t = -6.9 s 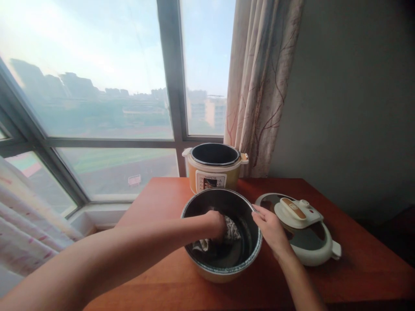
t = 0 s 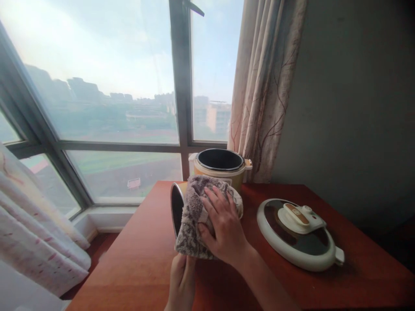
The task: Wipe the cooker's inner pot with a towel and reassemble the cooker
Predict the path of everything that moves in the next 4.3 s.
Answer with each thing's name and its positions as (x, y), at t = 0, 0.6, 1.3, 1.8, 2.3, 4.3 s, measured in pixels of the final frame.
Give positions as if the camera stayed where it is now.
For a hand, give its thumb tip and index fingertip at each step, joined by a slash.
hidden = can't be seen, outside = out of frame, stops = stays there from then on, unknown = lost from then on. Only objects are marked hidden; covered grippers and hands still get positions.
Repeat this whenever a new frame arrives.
yellow inner pot with black lining: (202, 218) (200, 219) (200, 222) (200, 225) stops
gray patterned towel: (205, 216) (214, 228) (219, 208) (212, 193) (212, 215) (213, 242)
left hand: (194, 253)/(199, 250) (199, 264)/(201, 256) (202, 264)/(204, 252) unknown
right hand: (202, 226)/(200, 200) (199, 262)/(209, 220) (204, 225)/(198, 199) (191, 198)/(192, 187) (206, 250)/(192, 216) (202, 269)/(197, 243)

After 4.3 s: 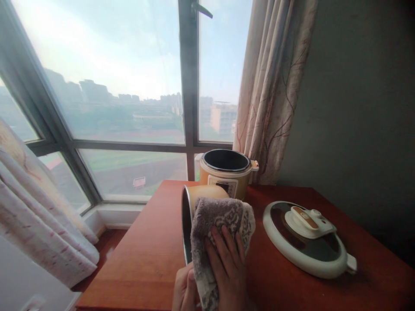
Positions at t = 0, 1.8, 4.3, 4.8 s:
yellow inner pot with black lining: (209, 225) (210, 226) (199, 217) (200, 225)
gray patterned towel: (220, 242) (216, 203) (217, 233) (211, 201)
left hand: (193, 274)/(206, 283) (187, 260)/(199, 277) (194, 237)/(205, 244) (197, 256)/(202, 247)
right hand: (209, 269)/(205, 242) (193, 226)/(193, 192) (205, 249)/(198, 230) (189, 194)/(186, 182)

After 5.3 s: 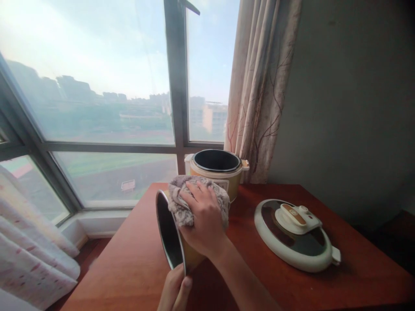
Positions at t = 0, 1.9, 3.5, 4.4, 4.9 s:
yellow inner pot with black lining: (188, 230) hidden (188, 224) (159, 238) hidden
gray patterned towel: (198, 203) (205, 222) (198, 210) (205, 260) (219, 228)
right hand: (179, 220)/(175, 194) (192, 244)/(187, 216) (176, 220)/(174, 194) (192, 265)/(196, 237) (216, 201)/(211, 201)

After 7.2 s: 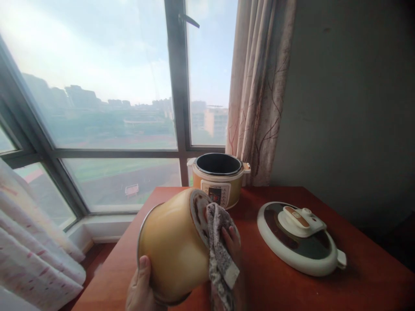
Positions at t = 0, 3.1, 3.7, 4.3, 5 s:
yellow inner pot with black lining: (179, 246) (190, 248) (210, 254) (210, 252) (214, 247)
left hand: (154, 254)/(156, 242) (207, 276)/(205, 291) (207, 267)/(213, 253) (170, 237)/(164, 258) (176, 232)/(169, 252)

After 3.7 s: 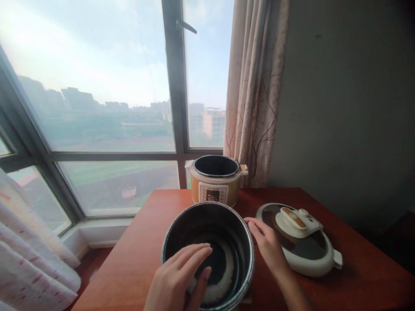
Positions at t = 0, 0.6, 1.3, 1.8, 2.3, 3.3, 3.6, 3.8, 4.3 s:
yellow inner pot with black lining: (208, 257) (208, 254) (212, 250) (216, 171) (218, 147) (216, 161) (216, 167) (216, 170) (215, 172)
left hand: (205, 270)/(211, 255) (168, 240)/(162, 262) (174, 235)/(167, 255) (179, 167)/(171, 178) (194, 139)/(192, 144) (195, 161)/(196, 158) (194, 165)/(195, 164) (194, 168)/(195, 168) (193, 171)/(194, 171)
right hand: (249, 221)/(242, 221) (248, 239)/(244, 228) (248, 235)/(246, 223) (256, 156)/(253, 146) unknown

